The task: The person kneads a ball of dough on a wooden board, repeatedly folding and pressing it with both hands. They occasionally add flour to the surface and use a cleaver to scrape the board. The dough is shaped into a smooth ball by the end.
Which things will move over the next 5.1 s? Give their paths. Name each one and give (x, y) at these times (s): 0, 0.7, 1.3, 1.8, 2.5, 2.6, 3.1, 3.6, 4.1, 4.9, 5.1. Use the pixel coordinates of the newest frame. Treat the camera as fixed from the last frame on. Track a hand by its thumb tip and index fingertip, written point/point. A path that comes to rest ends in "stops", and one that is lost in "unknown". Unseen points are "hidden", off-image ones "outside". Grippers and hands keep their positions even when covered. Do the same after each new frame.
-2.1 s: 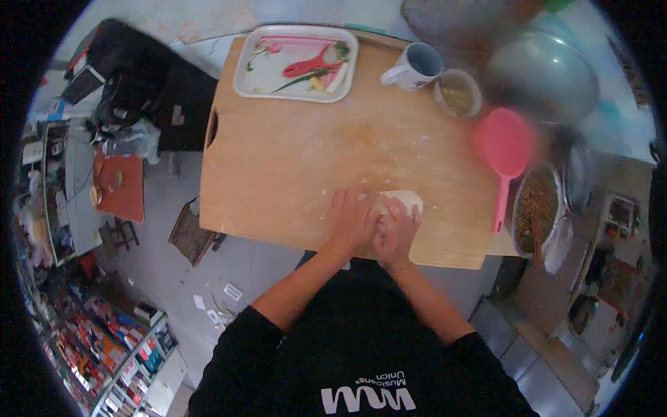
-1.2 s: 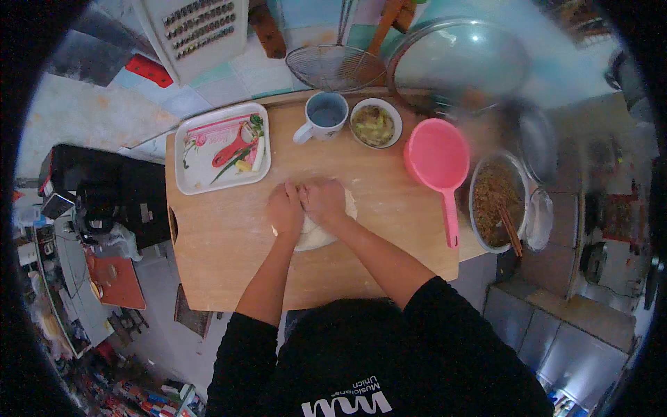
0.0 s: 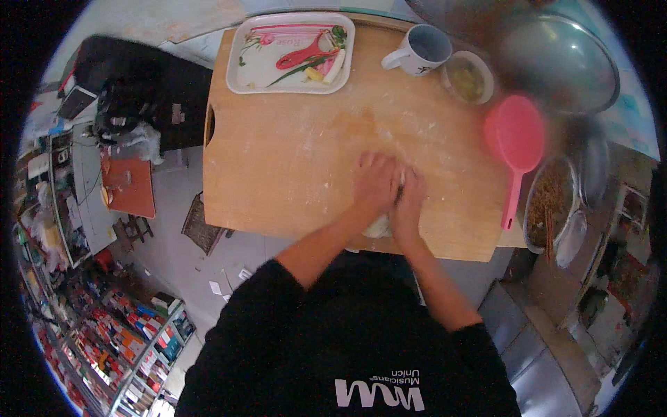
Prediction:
ball of white dough: (384, 206) (383, 199) (389, 174) (394, 155) (458, 213) (469, 223) (463, 239) (462, 244) (458, 250) (455, 263) (457, 265)
left hand: (399, 178)/(394, 168) (404, 188)/(404, 173) (407, 189)/(406, 174) (417, 121)/(407, 119) (354, 186)/(325, 157) (395, 187)/(369, 149) (364, 143)/(346, 107) (404, 136)/(407, 100) (418, 167)/(440, 139) (455, 225)/(470, 202) (447, 205)/(448, 172)
right hand: (388, 190)/(403, 169) (390, 197)/(406, 175) (392, 202)/(406, 183) (406, 150)/(416, 130) (475, 229)/(465, 212) (485, 241)/(473, 222) (482, 263)/(473, 239) (480, 271)/(472, 246) (474, 280)/(467, 254) (468, 293)/(462, 269) (471, 294)/(465, 270)

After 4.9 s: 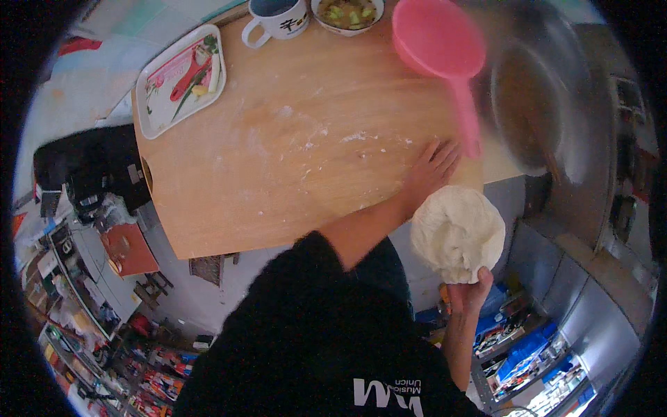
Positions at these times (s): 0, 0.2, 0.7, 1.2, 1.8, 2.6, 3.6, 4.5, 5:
ball of white dough: (457, 234) (461, 235) (471, 227) (467, 219) (462, 212) (447, 202) (431, 210) (343, 152) (345, 161)
left hand: (448, 185)/(456, 153) (430, 165)/(417, 127) (414, 211)/(413, 171) (374, 223)/(386, 184) (361, 190)/(323, 156) (275, 206)/(269, 203) (321, 160)/(317, 153) (316, 129)/(310, 111) (339, 144)/(324, 114)
right hand: (481, 269)/(470, 236) (485, 269)/(475, 237) (498, 262)/(485, 227) (501, 254)/(486, 218) (501, 240)/(482, 208) (485, 226)/(468, 194) (464, 228)/(451, 197) (346, 155)/(354, 125) (303, 159)/(305, 119)

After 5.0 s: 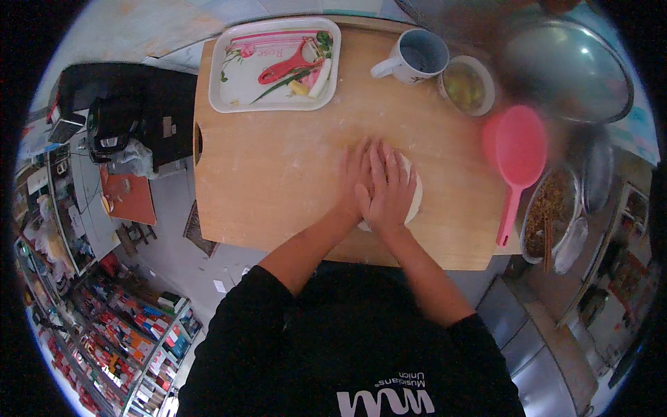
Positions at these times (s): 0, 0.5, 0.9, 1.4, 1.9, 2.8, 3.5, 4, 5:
ball of white dough: (391, 194) (386, 178) (375, 184) (391, 178) (307, 219) (356, 187) (366, 166) (357, 192) (345, 163)
left hand: (387, 176)/(384, 147) (412, 173)/(410, 152) (417, 185)/(417, 169) (407, 146)/(412, 133) (273, 193)/(300, 189) (375, 137)/(363, 136) (383, 113)/(375, 116) (386, 187)/(382, 177) (340, 128)/(339, 127)
right hand: (360, 182)/(375, 150) (433, 163)/(435, 151) (413, 185)/(418, 177) (417, 162)/(422, 157) (343, 237)/(355, 218) (370, 193)/(385, 163) (384, 152)/(393, 130) (383, 196)/(392, 174) (351, 163)/(370, 131)

